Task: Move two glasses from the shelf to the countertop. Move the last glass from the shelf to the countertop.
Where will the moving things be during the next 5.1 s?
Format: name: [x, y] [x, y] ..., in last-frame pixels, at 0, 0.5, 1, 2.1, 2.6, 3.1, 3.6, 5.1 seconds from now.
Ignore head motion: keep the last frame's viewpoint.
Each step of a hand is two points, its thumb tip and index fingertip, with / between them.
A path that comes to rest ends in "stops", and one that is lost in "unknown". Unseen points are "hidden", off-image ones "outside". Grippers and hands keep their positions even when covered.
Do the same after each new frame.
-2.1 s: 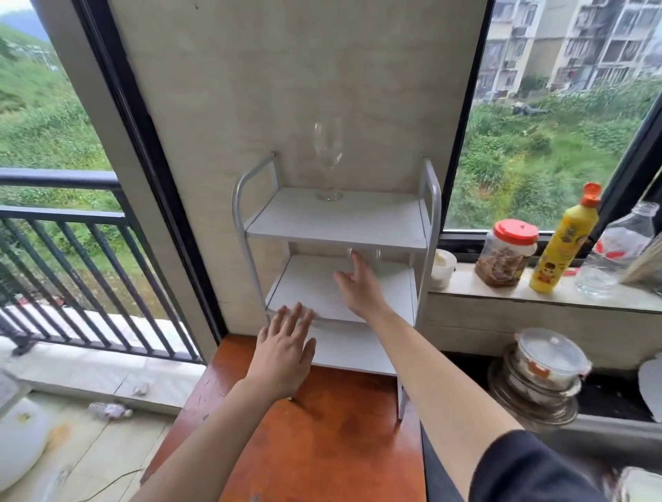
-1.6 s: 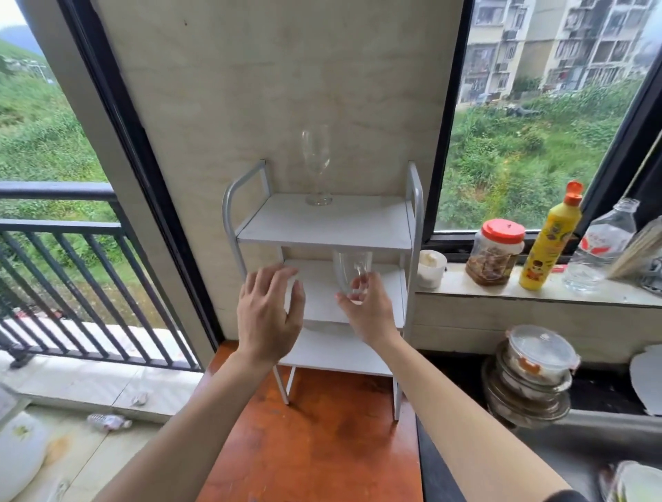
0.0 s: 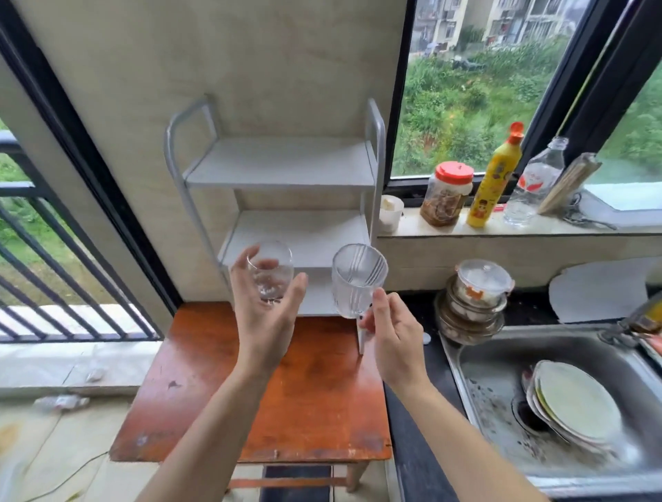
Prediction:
clear stemmed wine glass: [270, 275] [550, 333] outside hidden hidden hidden hidden hidden
ribbed glass mug: [358, 279] outside hidden hidden hidden hidden hidden hidden
left hand: [301, 276]/[264, 248] [589, 354]/[553, 297] unknown
right hand: [381, 291]/[369, 323] outside unknown

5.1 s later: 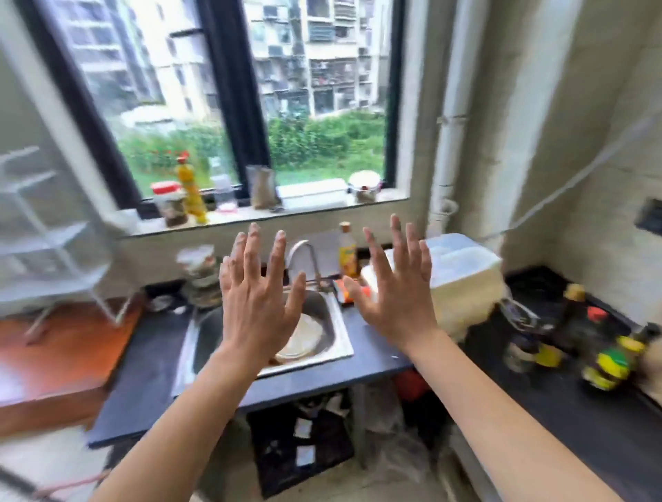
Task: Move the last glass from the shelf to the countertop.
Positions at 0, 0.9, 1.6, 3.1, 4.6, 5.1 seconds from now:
tall clear glass mug: hidden [33, 272] [33, 272] [26, 281] outside hidden
left hand: [298, 274]/[277, 238] outside outside outside outside outside
right hand: [346, 279]/[367, 231] [58, 239]/[64, 204] [5, 282]/[17, 268] [28, 276]/[42, 274] outside unknown

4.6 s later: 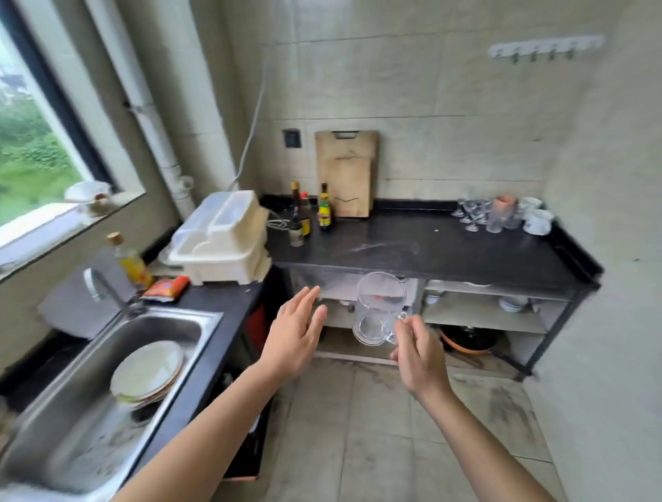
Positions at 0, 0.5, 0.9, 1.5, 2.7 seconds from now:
tall clear glass mug: [379, 308] [491, 237] [517, 189] [552, 198] [525, 216]
left hand: [323, 307]/[317, 286] [446, 246]/[438, 229] [480, 195]/[475, 185] [516, 201]/[510, 194] [492, 249]/[485, 244]
right hand: [399, 321]/[401, 341] [510, 248]/[505, 265] [529, 197]/[524, 210] [556, 207]/[552, 212] [525, 223]/[522, 227]

